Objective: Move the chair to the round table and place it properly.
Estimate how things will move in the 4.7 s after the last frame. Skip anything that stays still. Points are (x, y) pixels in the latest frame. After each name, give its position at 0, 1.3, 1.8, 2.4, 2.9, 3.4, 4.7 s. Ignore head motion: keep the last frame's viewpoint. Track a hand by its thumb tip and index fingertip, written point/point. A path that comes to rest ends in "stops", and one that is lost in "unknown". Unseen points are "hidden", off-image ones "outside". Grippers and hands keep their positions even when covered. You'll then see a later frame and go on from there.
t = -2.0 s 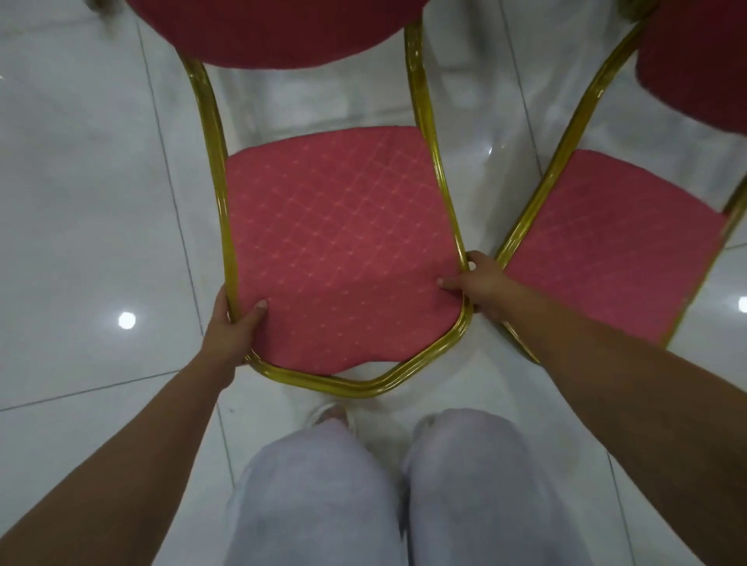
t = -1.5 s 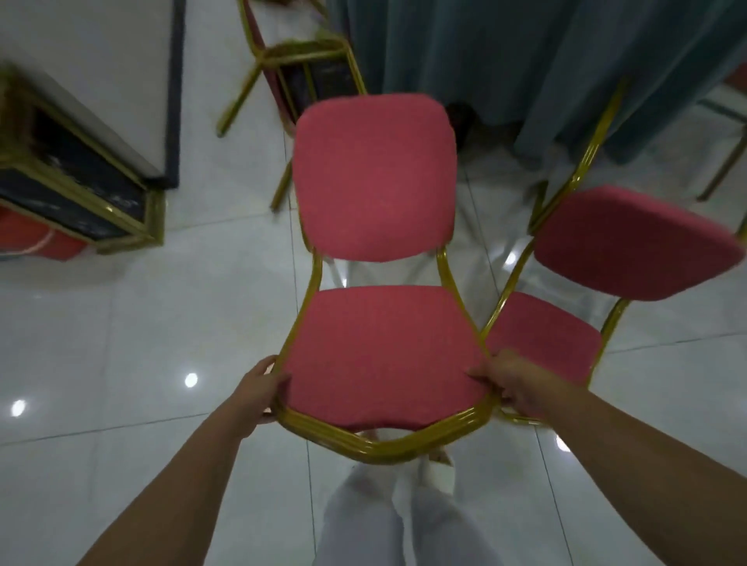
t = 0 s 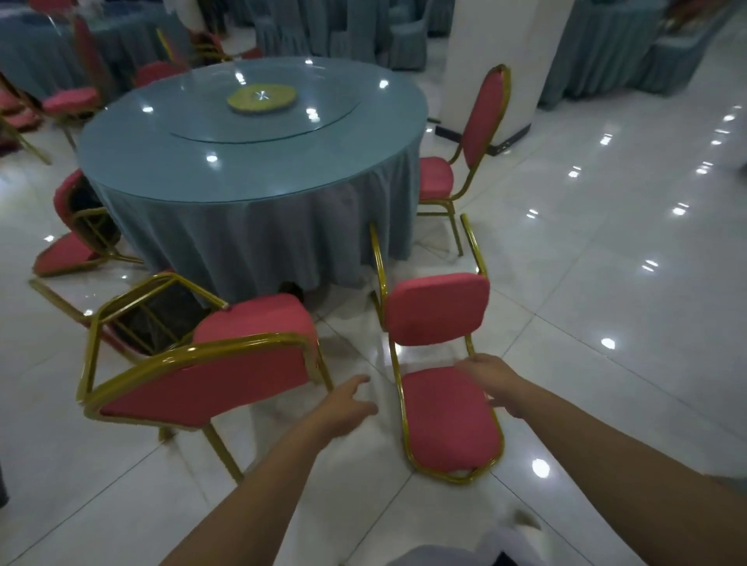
red banquet chair with gold frame: (438, 362) (438, 362) (429, 375) (435, 361) (452, 306) (414, 272) (414, 272)
left hand: (376, 405)/(368, 374) (439, 436)/(419, 428) (421, 430)/(401, 419) (423, 419)/(419, 427) (457, 316)/(464, 323) (524, 288)/(515, 299) (605, 192)/(600, 176)
right hand: (452, 360)/(456, 366) (498, 423)/(495, 401) unknown

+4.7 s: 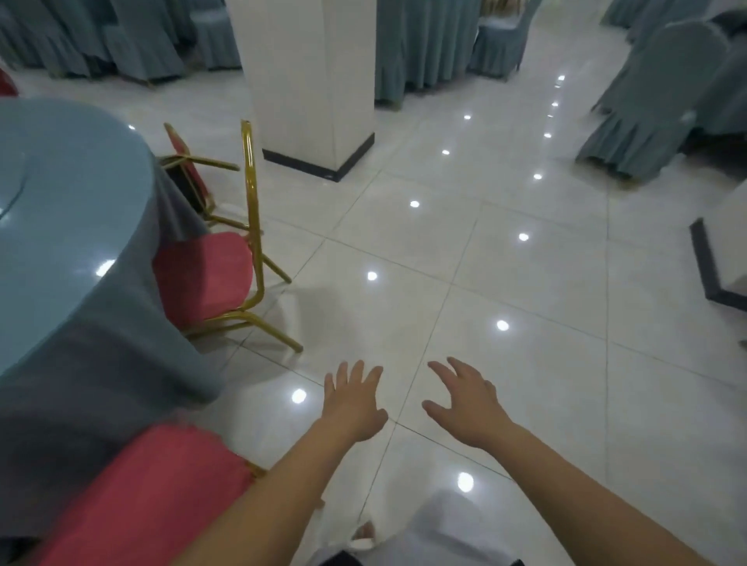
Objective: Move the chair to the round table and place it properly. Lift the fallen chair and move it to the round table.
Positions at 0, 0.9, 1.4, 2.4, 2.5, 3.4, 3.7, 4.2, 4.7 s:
red banquet chair with gold frame: (189, 175) (189, 175) (189, 175) (189, 175) (189, 175) (189, 175) (189, 175) (158, 188) (158, 174)
left hand: (384, 406)/(378, 361) (342, 185)/(325, 178) (307, 115)/(297, 113) (222, 80)/(208, 84) (212, 77)/(200, 83) (167, 80)/(163, 88) (172, 104)/(167, 113) (170, 125)/(169, 129) (166, 106)/(164, 109)
right hand: (424, 398)/(432, 358) (358, 168)/(360, 160) (326, 100)/(331, 94) (242, 55)/(241, 56) (234, 52)/(233, 53) (169, 63)/(166, 69) (180, 88)/(178, 94) (197, 115)/(199, 121) (188, 86)/(192, 92)

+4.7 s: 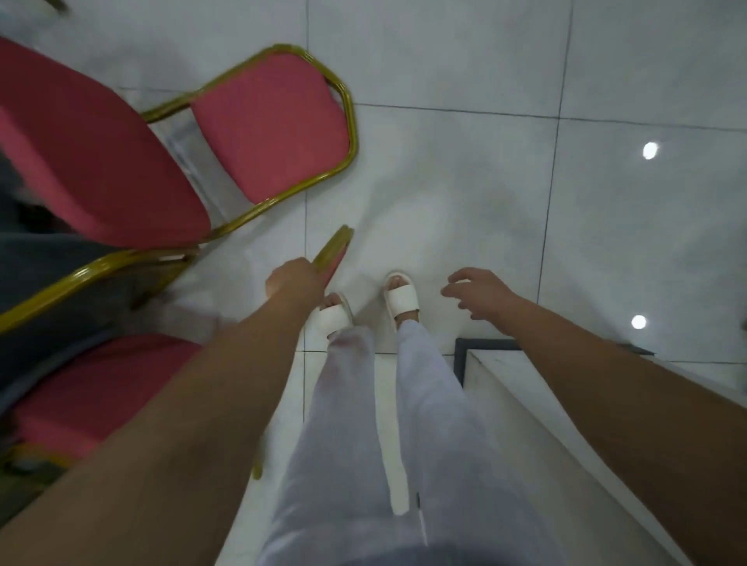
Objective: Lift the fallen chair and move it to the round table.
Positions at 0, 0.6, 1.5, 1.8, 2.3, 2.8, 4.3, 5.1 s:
red banquet chair with gold frame: (158, 368) (158, 425) (121, 557) (130, 548) stops
left hand: (312, 290)/(306, 283) outside outside outside outside (233, 359)/(149, 288) outside (335, 88)/(326, 133)
right hand: (439, 291)/(445, 283) (279, 371)/(241, 305) outside outside outside (350, 231)/(318, 126) outside outside/(247, 16)

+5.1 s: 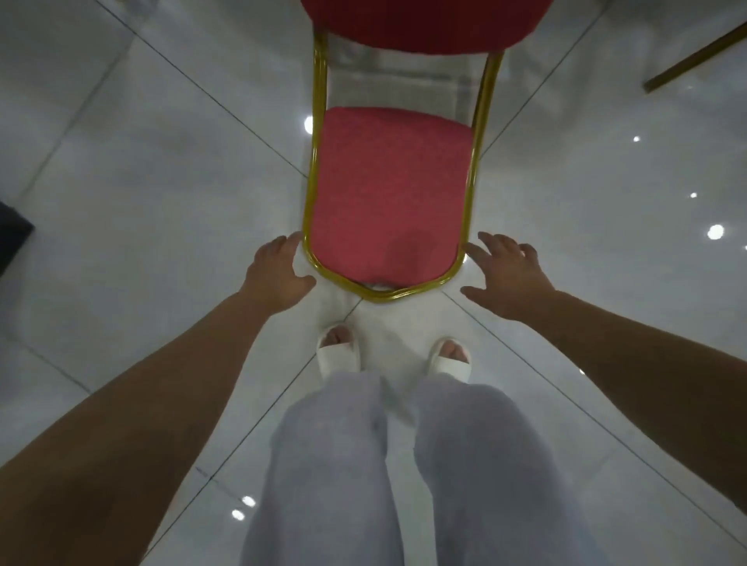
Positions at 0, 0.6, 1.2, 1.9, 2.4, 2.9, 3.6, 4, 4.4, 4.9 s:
red banquet chair with gold frame: (397, 123) (399, 148) outside outside stops
left hand: (319, 278)/(297, 236) (333, 235)/(314, 209) (232, 288)/(205, 255) unknown
right hand: (461, 288)/(464, 241) (441, 243)/(459, 231) (728, 353)/(725, 297) unknown

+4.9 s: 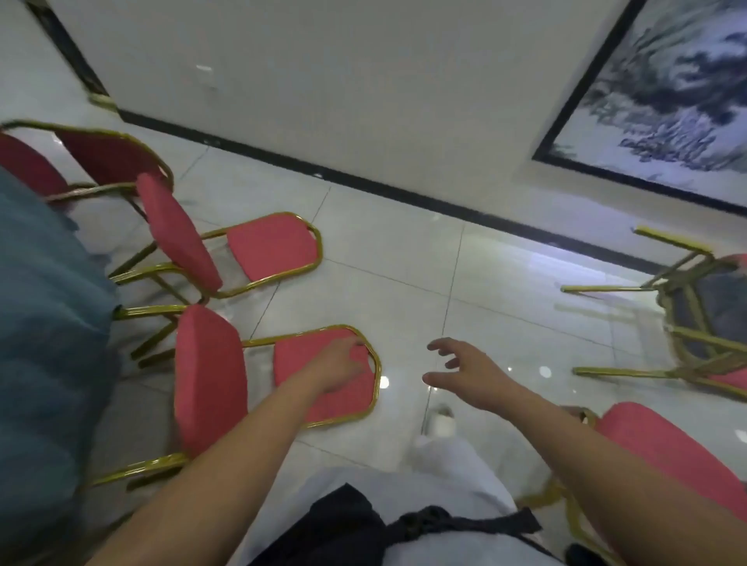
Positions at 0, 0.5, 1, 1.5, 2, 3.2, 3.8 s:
red banquet chair with gold frame: (263, 379) (263, 379) (263, 379) (263, 379) (290, 382) (177, 433) (177, 433)
left hand: (358, 363)/(362, 342) (344, 373)/(326, 370) (423, 399)/(408, 407) (403, 389)/(395, 403) (351, 405)/(358, 414) (365, 335)/(362, 354) (396, 198)/(374, 216)
right hand: (421, 376)/(426, 346) (389, 265)/(374, 257) (419, 291)/(400, 285) (386, 324)/(379, 315) (342, 339)/(343, 330) (334, 228)/(335, 238) (407, 142)/(390, 142)

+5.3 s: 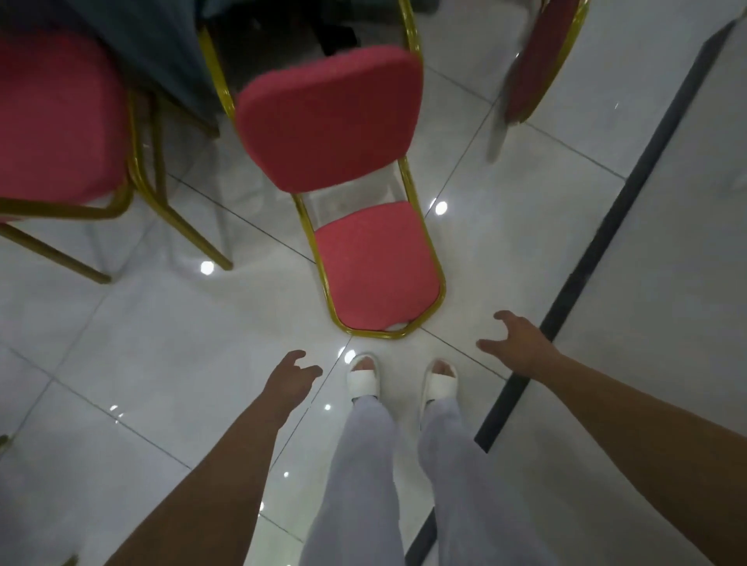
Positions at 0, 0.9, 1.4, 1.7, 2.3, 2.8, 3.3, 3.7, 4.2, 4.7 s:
red banquet chair with gold frame: (356, 204) (359, 215) (349, 176) (327, 130) (302, 115) (270, 124) stops
left hand: (320, 370)/(308, 355) (336, 298)/(334, 305) (286, 285)/(292, 298) (226, 243)/(240, 254) (128, 156)/(181, 187) (423, 208)/(412, 203) (633, 54)/(597, 54) outside outside (565, 82)/(532, 78)
right hand: (475, 342)/(496, 316) (433, 276)/(437, 282) (502, 220)/(510, 220) (571, 44)/(578, 42) (454, 130)/(464, 104) (660, 181)/(652, 162) outside outside outside/(704, 11) (566, 14)/(575, 26)

